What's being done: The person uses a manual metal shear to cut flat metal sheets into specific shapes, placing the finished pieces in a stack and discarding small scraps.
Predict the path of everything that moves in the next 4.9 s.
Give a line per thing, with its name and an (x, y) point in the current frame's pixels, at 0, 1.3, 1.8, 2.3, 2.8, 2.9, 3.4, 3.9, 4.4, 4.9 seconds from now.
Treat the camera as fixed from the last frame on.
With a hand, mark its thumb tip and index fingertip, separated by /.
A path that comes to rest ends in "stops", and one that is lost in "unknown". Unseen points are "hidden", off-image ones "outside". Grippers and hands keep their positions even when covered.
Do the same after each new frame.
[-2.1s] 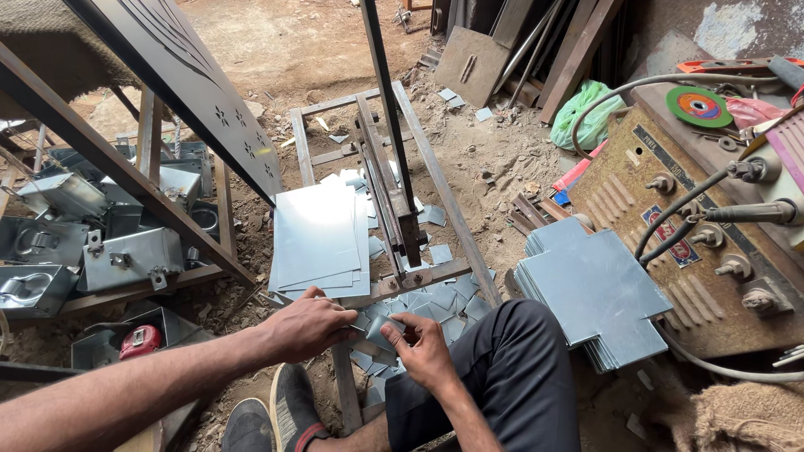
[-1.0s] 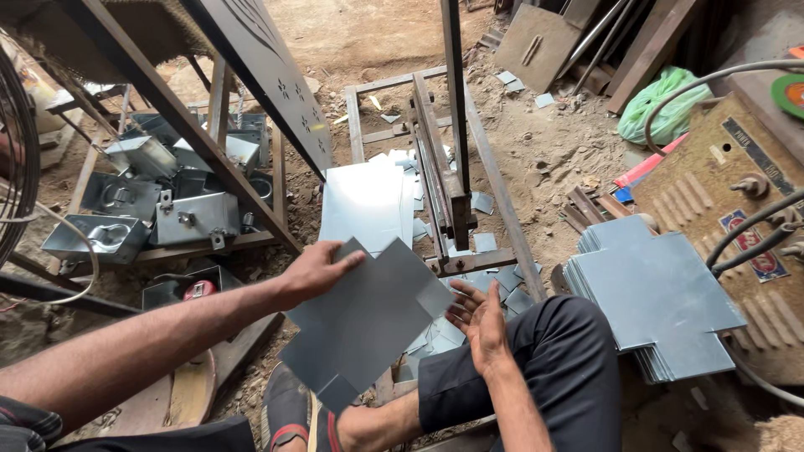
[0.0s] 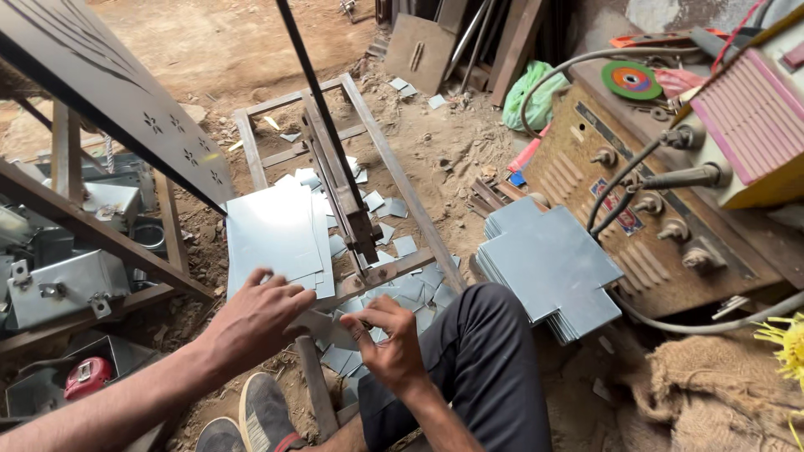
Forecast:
left hand: (307, 335)/(309, 295) (303, 327)/(293, 325) (316, 335)/(314, 309) (316, 317)/(320, 306) (317, 327)/(319, 319) (323, 328)/(323, 321) (320, 317)/(323, 309) (319, 325)/(315, 311) (323, 322)/(319, 310) (323, 327)/(317, 317)
right hand: (342, 318)/(345, 319) (350, 328)/(342, 329) (337, 329)/(336, 333) (327, 332)/(344, 330) (350, 302)/(352, 318) (353, 301)/(352, 321) (347, 328)/(349, 313) (342, 302)/(350, 310) (349, 314)/(346, 314) (357, 300)/(363, 317)

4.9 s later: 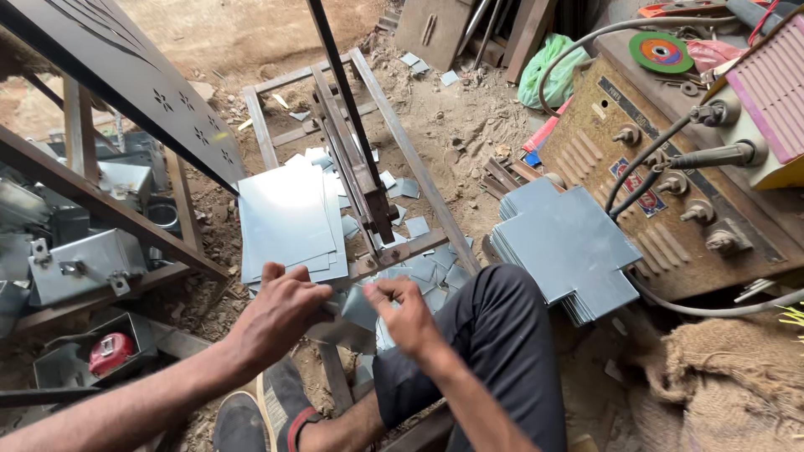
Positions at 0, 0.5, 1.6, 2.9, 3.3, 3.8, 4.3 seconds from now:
notched cross-shaped metal sheet: (334, 326) (328, 321) (294, 306) (329, 322) (333, 329) (335, 333) (345, 308)
left hand: (333, 317)/(328, 308) (325, 306)/(320, 298) (245, 267)/(245, 287) (312, 323)/(306, 314) (306, 330)/(301, 330) (304, 330)/(302, 331) (316, 332)/(318, 325)
right hand: (367, 290)/(373, 307) (353, 318)/(358, 310) (387, 285)/(381, 286) (361, 306)/(363, 305) (358, 322)/(366, 324) (363, 313)/(370, 319) (372, 298)/(376, 311)

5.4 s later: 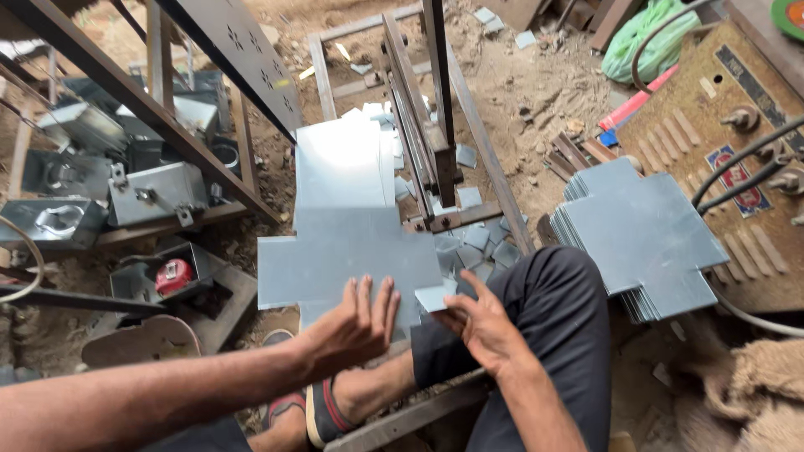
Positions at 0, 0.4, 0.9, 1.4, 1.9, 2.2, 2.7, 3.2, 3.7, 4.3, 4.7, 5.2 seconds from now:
notched cross-shaped metal sheet: (348, 264) (357, 244) (388, 269) (383, 264) (388, 255) (387, 260) (380, 260) (392, 259) (376, 252) (376, 259) (379, 256) (383, 256)
left hand: (371, 320)/(390, 288) (373, 299)/(416, 263) (353, 275)/(364, 262) (345, 260)/(359, 252) (359, 263)/(365, 254) (360, 272)/(362, 267) (359, 267)/(361, 257) (378, 255)/(374, 243) (362, 262)/(359, 243) (364, 261)/(359, 248) (365, 256)/(365, 241) (371, 255)/(371, 238)
right hand: (451, 297)/(463, 271) (444, 288)/(443, 267) (415, 281)/(415, 260) (402, 272)/(404, 270) (404, 251)/(411, 253) (405, 255)/(410, 278) (399, 269)/(397, 277) (403, 259)/(413, 256) (398, 243)/(411, 271) (399, 263)/(411, 262) (397, 250)/(410, 263) (414, 230)/(417, 253)

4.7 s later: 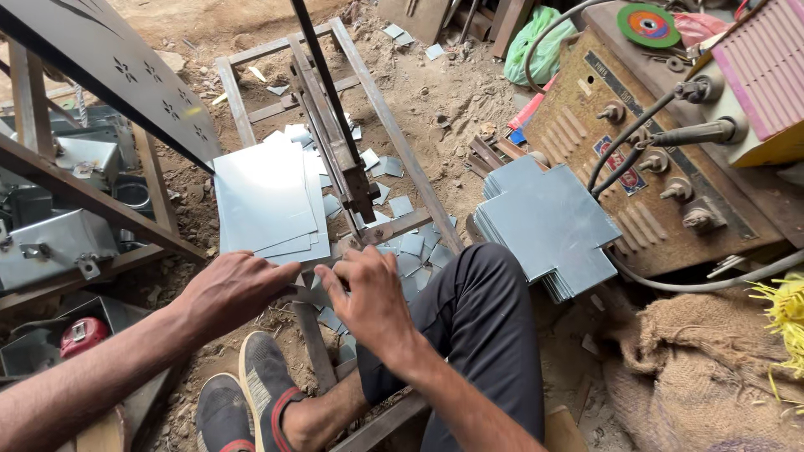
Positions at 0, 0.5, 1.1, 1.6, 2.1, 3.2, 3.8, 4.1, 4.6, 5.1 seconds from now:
notched cross-shaped metal sheet: (303, 284) (308, 283) (318, 289) (319, 286) (324, 276) (326, 287) (325, 288) (327, 284) (327, 282) (296, 267)
left hand: (290, 286)/(288, 271) (296, 283)/(293, 266) (304, 282)/(305, 274) (300, 275)/(303, 267) (302, 284)/(315, 277) (305, 285)/(323, 279) (314, 280)/(307, 274) (318, 280)/(310, 271) (316, 272)/(307, 264) (296, 236)/(288, 223)
right hand: (317, 274)/(335, 285) (335, 251)/(344, 273) (352, 274)/(346, 279) (344, 280)/(360, 267) (356, 267)/(358, 290) (360, 267)/(356, 282) (357, 286)/(358, 284) (367, 266)/(370, 277) (369, 269)/(377, 274) (412, 251)/(392, 247)

